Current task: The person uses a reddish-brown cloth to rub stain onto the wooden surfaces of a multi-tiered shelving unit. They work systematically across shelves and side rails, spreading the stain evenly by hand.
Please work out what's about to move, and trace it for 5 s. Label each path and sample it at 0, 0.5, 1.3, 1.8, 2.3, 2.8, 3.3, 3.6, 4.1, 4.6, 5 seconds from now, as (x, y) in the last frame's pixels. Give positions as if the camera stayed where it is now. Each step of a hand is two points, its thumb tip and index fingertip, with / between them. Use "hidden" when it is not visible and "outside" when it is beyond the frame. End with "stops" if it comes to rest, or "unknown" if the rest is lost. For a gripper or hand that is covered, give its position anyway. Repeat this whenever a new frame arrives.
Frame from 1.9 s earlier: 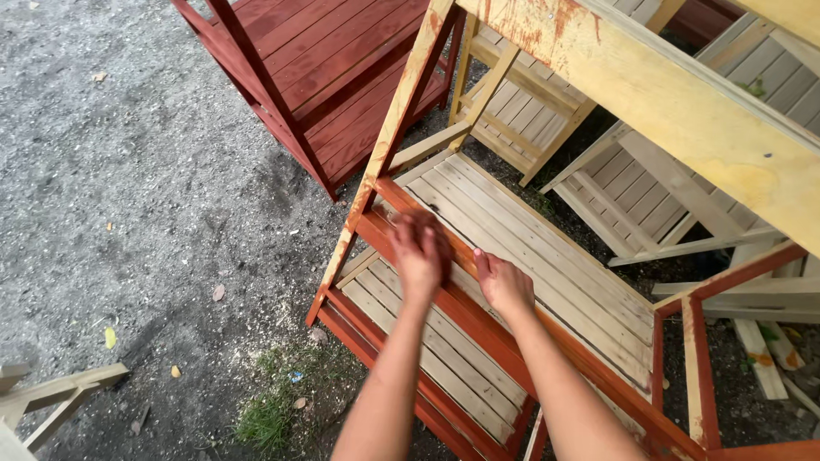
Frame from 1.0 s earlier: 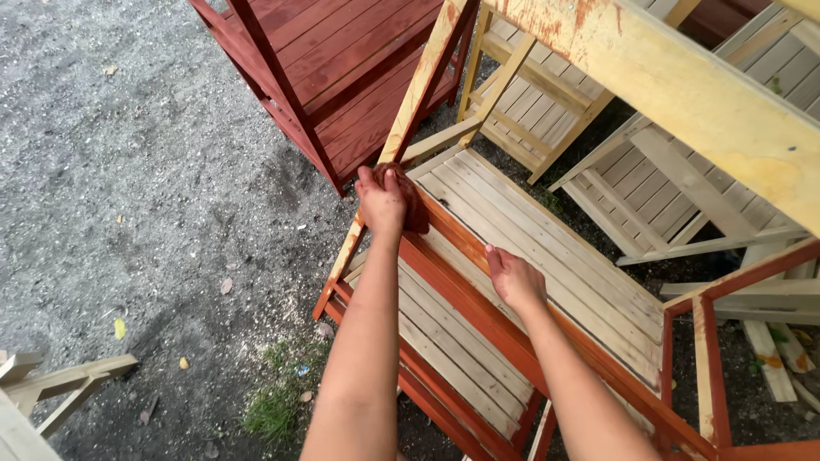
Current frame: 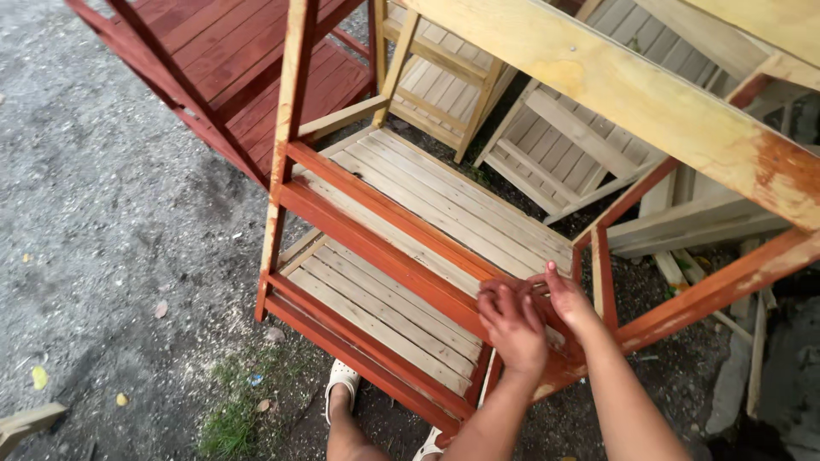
reddish-brown staining cloth: (515, 302) (314, 171) (495, 284) (512, 295) (348, 186) (504, 297) (548, 329) (527, 310) (532, 313) (557, 335) (510, 300)
left hand: (528, 300)/(504, 285) (307, 152)/(288, 151) (521, 281)/(486, 272) (527, 291)/(498, 279) (347, 170)/(324, 165) (499, 324)/(525, 310) (580, 379)/(581, 368) (538, 351)/(552, 339) (548, 352)/(555, 342) (582, 367)/(583, 356) (527, 319)/(534, 307)
right hand: (550, 261)/(525, 282) (563, 275)/(529, 294) (645, 292)/(583, 285) (674, 328)/(615, 314) (579, 382)/(555, 359) (606, 371)/(553, 337) (601, 390)/(558, 338) (604, 383)/(557, 336) (609, 386)/(556, 336) (605, 394)/(565, 346) (606, 398)/(554, 349)

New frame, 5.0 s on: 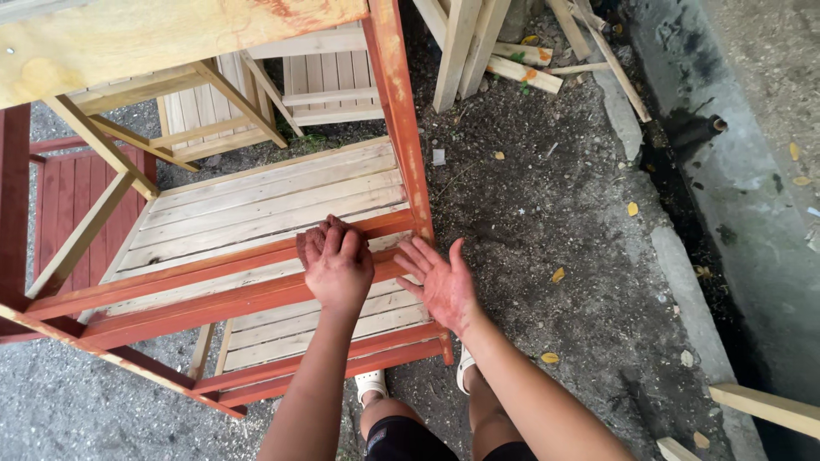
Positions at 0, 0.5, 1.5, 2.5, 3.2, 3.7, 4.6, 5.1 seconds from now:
reddish-brown staining cloth: (329, 243) (353, 240) (90, 312) (85, 334) (176, 286) (123, 292) (125, 291) (330, 232)
left hand: (358, 242)/(352, 231) (385, 251)/(381, 239) (102, 293)/(69, 294) (46, 325)/(39, 331) (154, 266)/(145, 266) (106, 268)/(103, 270) (91, 276)/(89, 276) (334, 225)/(334, 226)
right hand: (462, 240)/(412, 238) (444, 230)/(392, 233) (340, 257)/(302, 255) (342, 249)/(310, 254) (349, 238)/(322, 249) (363, 230)/(333, 244) (366, 240)/(330, 247) (431, 239)/(394, 241)

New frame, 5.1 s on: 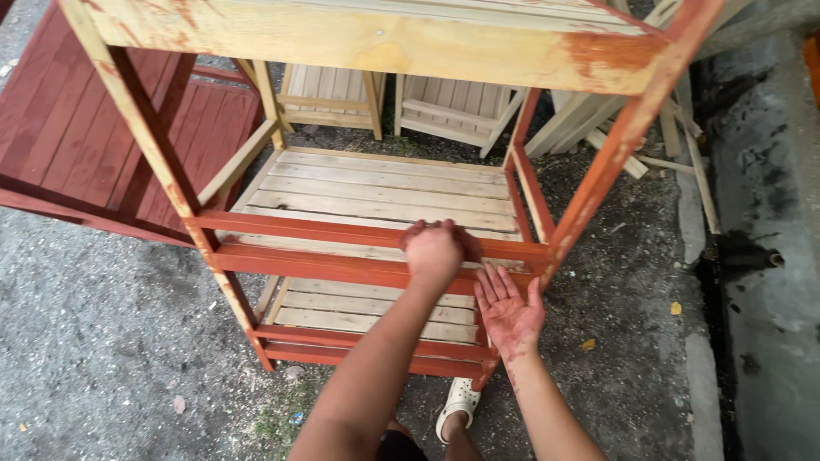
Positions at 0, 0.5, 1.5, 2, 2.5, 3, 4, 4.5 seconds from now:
reddish-brown staining cloth: (446, 239) (508, 247) (274, 233) (381, 204) (166, 51) (362, 18) (232, 16) (192, 8)
left hand: (453, 235)/(449, 235) (524, 252)/(514, 250) (242, 206)/(253, 200) (378, 246)/(363, 155) (184, 53)/(123, 16) (411, 40)/outside (261, 19)/outside (209, 31)/(196, 5)
right hand: (539, 278)/(499, 267) (571, 282)/(529, 272) (396, 247)/(390, 232) (397, 202)/(400, 173) (458, 106)/(496, 31) (466, 128)/(489, 32) (478, 123)/(517, 36) (477, 99)/(526, 36)

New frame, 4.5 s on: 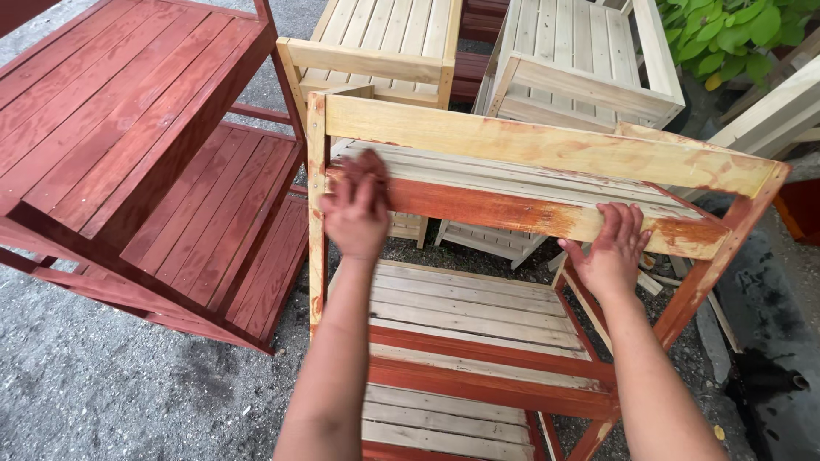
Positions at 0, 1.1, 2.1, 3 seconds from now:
reddish-brown staining cloth: (364, 177) (369, 194) (354, 202) (307, 174)
left hand: (371, 191)/(368, 175) (380, 207)/(367, 190) (363, 210)/(351, 197) (324, 184)/(321, 167)
right hand: (560, 245)/(602, 206) (544, 241)/(594, 206) (538, 239)/(583, 201) (409, 222)/(431, 180)

